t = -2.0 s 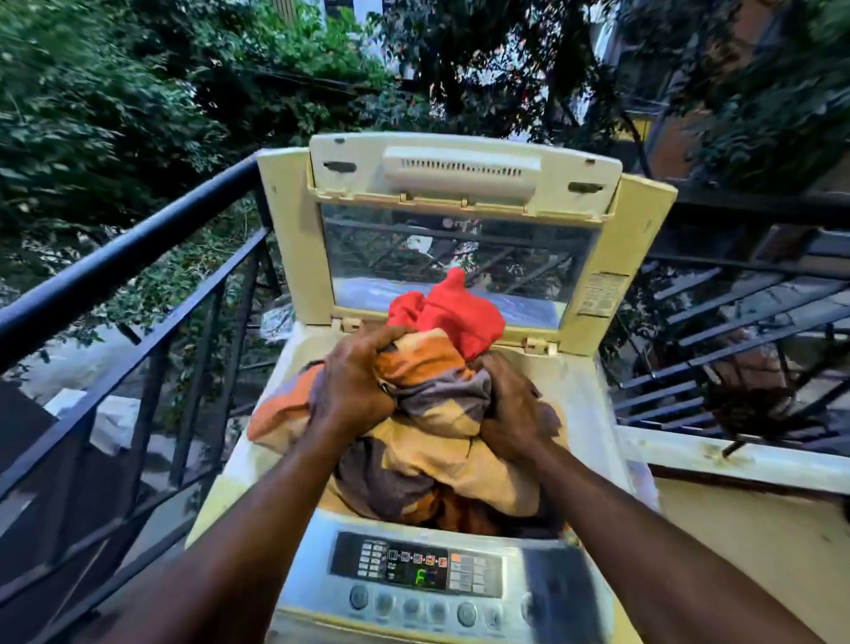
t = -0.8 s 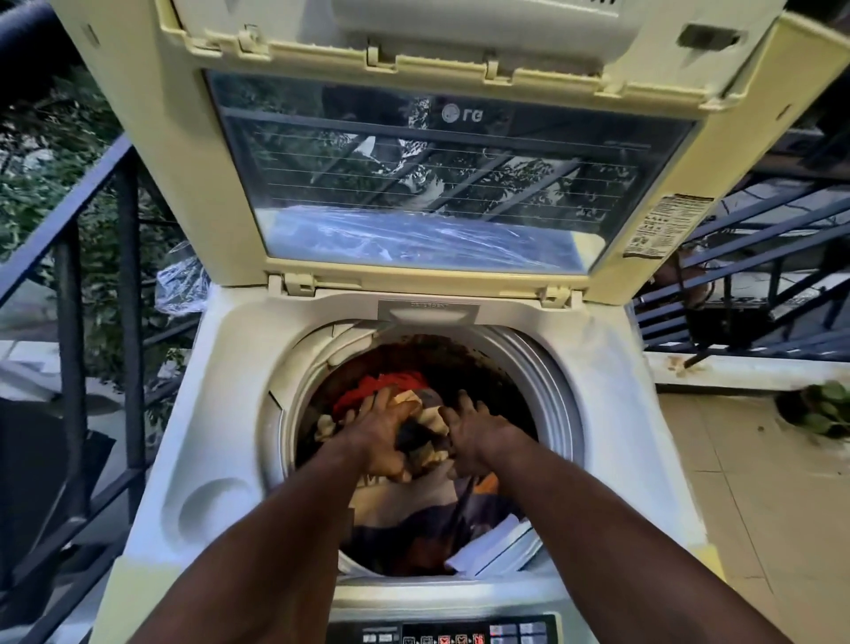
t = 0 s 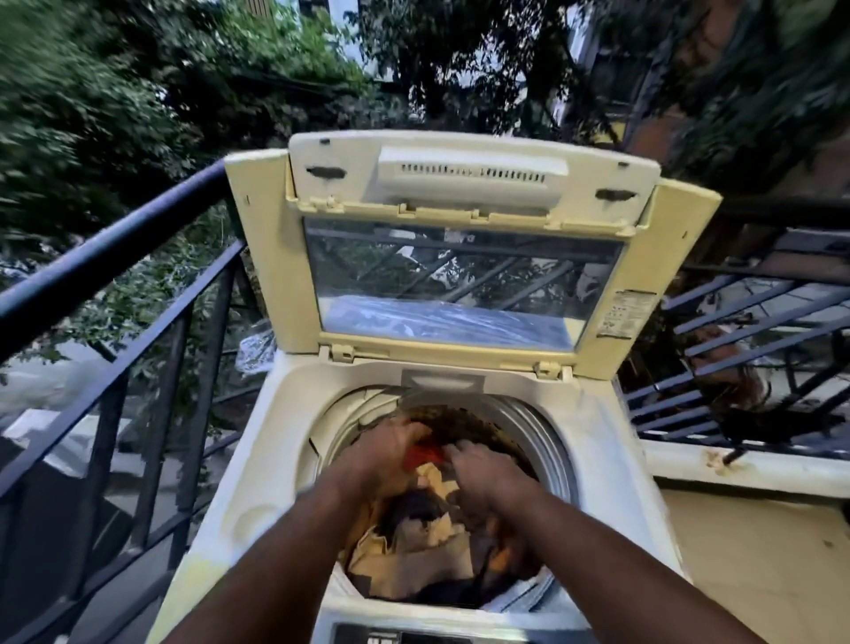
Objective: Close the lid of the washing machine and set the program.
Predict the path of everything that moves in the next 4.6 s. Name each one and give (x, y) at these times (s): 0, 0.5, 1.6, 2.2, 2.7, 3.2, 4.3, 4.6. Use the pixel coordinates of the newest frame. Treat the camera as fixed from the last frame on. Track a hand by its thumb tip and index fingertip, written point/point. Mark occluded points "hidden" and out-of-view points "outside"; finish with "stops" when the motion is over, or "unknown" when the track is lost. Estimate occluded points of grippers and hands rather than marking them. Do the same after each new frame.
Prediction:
washing machine lid: (462, 252) (462, 252) (453, 264) (455, 268) (454, 293) (447, 384) (443, 486) (442, 489)
left hand: (428, 480)/(431, 427) (482, 328)/(463, 248) (466, 180)/(453, 121) (473, 204)/(454, 135) (468, 266)/(457, 193) (455, 473)/(456, 406) outside/(435, 583) outside/(436, 575)
right hand: (445, 493)/(445, 448) (486, 316)/(518, 233) (505, 190)/(530, 123) (508, 227)/(532, 143) (558, 301)/(543, 200) (542, 474)/(515, 398) outside/(494, 568) outside/(493, 570)

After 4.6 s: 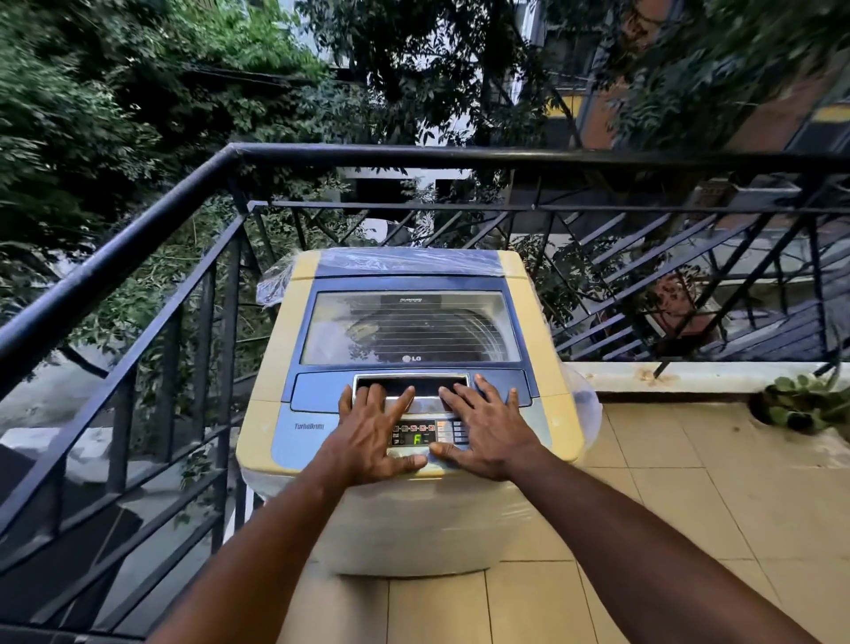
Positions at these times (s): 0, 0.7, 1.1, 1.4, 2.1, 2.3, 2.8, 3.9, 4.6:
left hand: (425, 456)/(409, 386) (370, 511)/(346, 423) (366, 522)/(340, 449) (366, 517)/(345, 453) (366, 516)/(347, 453) (368, 517)/(347, 454) (370, 516)/(348, 455) (373, 517)/(345, 456) (361, 542)/(346, 454)
right hand: (432, 442)/(445, 384) (472, 500)/(494, 424) (460, 525)/(481, 450) (457, 523)/(478, 450) (457, 523)/(479, 452) (458, 522)/(479, 452) (459, 522)/(478, 451) (473, 532)/(481, 449) (462, 527)/(482, 447)

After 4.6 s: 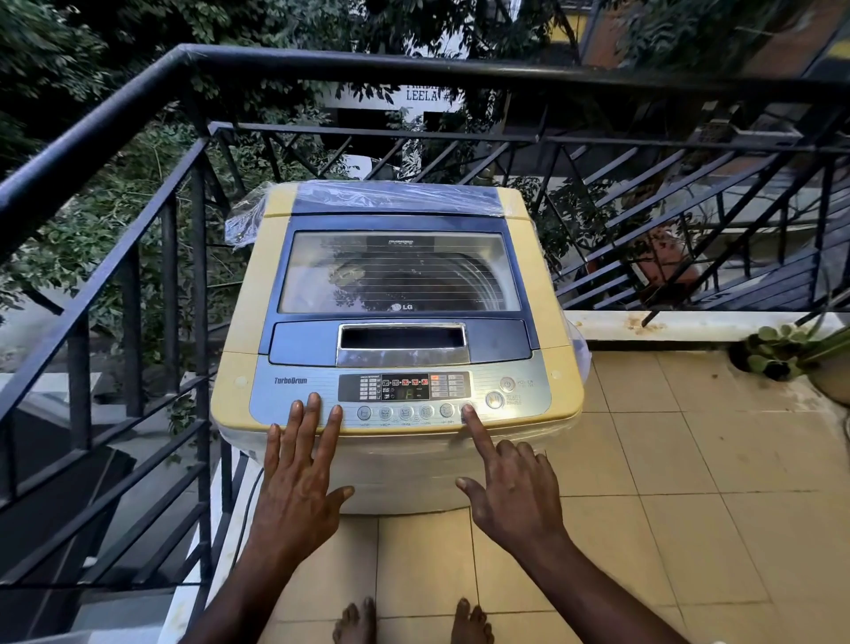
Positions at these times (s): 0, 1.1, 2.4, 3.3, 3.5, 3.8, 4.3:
left hand: (350, 497)/(332, 410) (356, 508)/(330, 412) (358, 494)/(330, 409) (359, 493)/(327, 407) (357, 488)/(324, 404) (360, 479)/(331, 397) (361, 476)/(329, 394)
right hand: (455, 483)/(478, 403) (437, 480)/(479, 405) (440, 474)/(474, 406) (434, 473)/(482, 400) (443, 470)/(500, 399) (454, 467)/(504, 399) (459, 464)/(505, 397)

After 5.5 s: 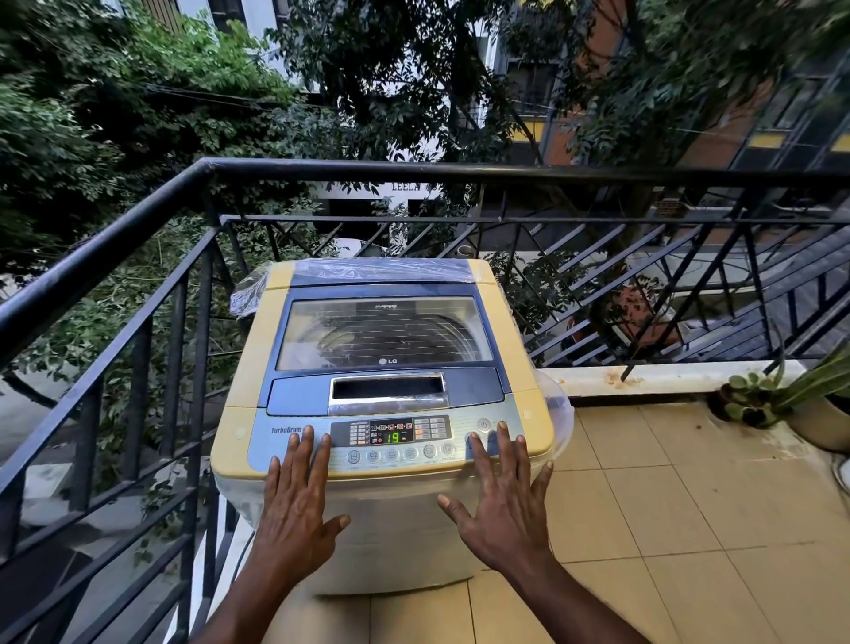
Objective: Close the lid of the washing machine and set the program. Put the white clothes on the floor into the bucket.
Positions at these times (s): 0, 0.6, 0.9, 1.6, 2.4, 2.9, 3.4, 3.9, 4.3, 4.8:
left hand: (349, 520)/(319, 438) (349, 525)/(321, 444) (357, 508)/(324, 431) (371, 393)/(335, 326) (370, 327)/(340, 264) (357, 321)/(326, 262) (389, 305)/(372, 243) (516, 310)/(515, 249) (697, 346)/(696, 281) outside
right hand: (442, 493)/(475, 433) (440, 492)/(476, 430) (439, 478)/(480, 414) (409, 389)/(442, 321) (406, 322)/(439, 255) (405, 323)/(434, 259) (435, 311)/(475, 251) (559, 328)/(618, 277) (731, 375)/(818, 331) outside

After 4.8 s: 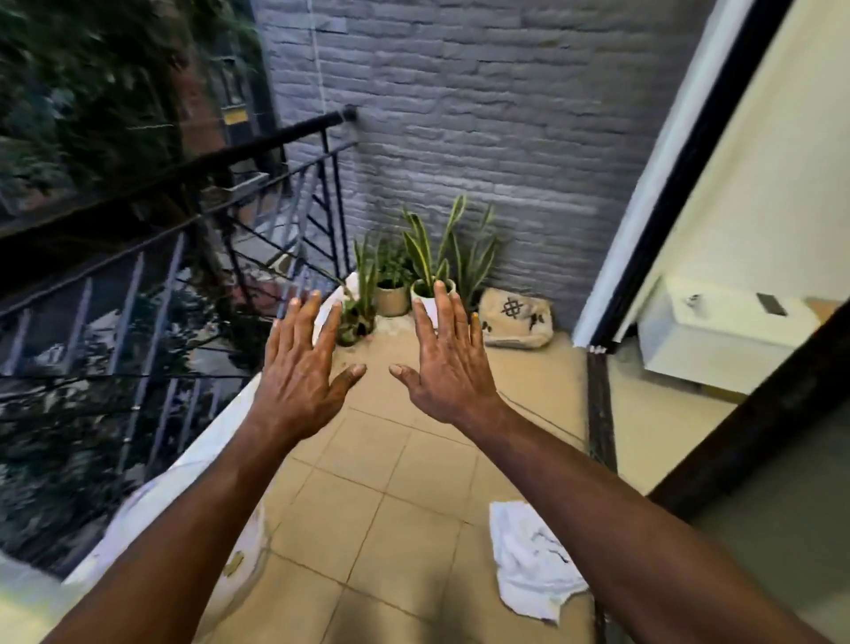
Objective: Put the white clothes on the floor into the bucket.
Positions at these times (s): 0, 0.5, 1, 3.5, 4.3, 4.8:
bundle of white clothes: (534, 558) (534, 558) (534, 558) (500, 527) (488, 524) (477, 494)
left hand: (366, 360)/(340, 301) (461, 336)/(452, 295) (521, 418)/(517, 384) (459, 510)/(455, 515) (424, 505)/(419, 502) (440, 501)/(439, 502)
right hand: (395, 363)/(427, 298) (492, 342)/(528, 302) (537, 425)/(569, 400) (500, 528)/(498, 514) (535, 573)/(560, 559) (468, 494)/(471, 494)

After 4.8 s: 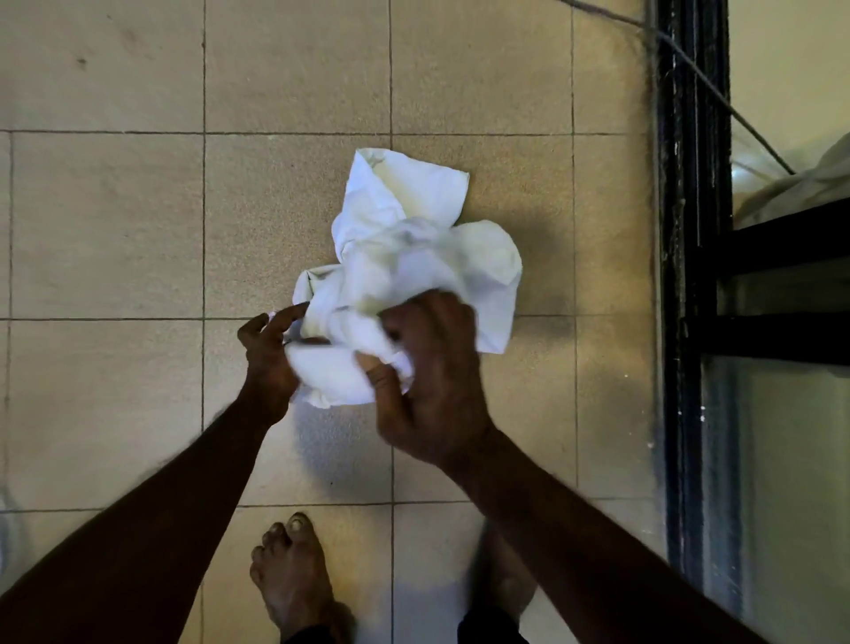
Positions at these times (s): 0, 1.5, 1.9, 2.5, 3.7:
bundle of white clothes: (402, 279) hidden hidden hidden outside

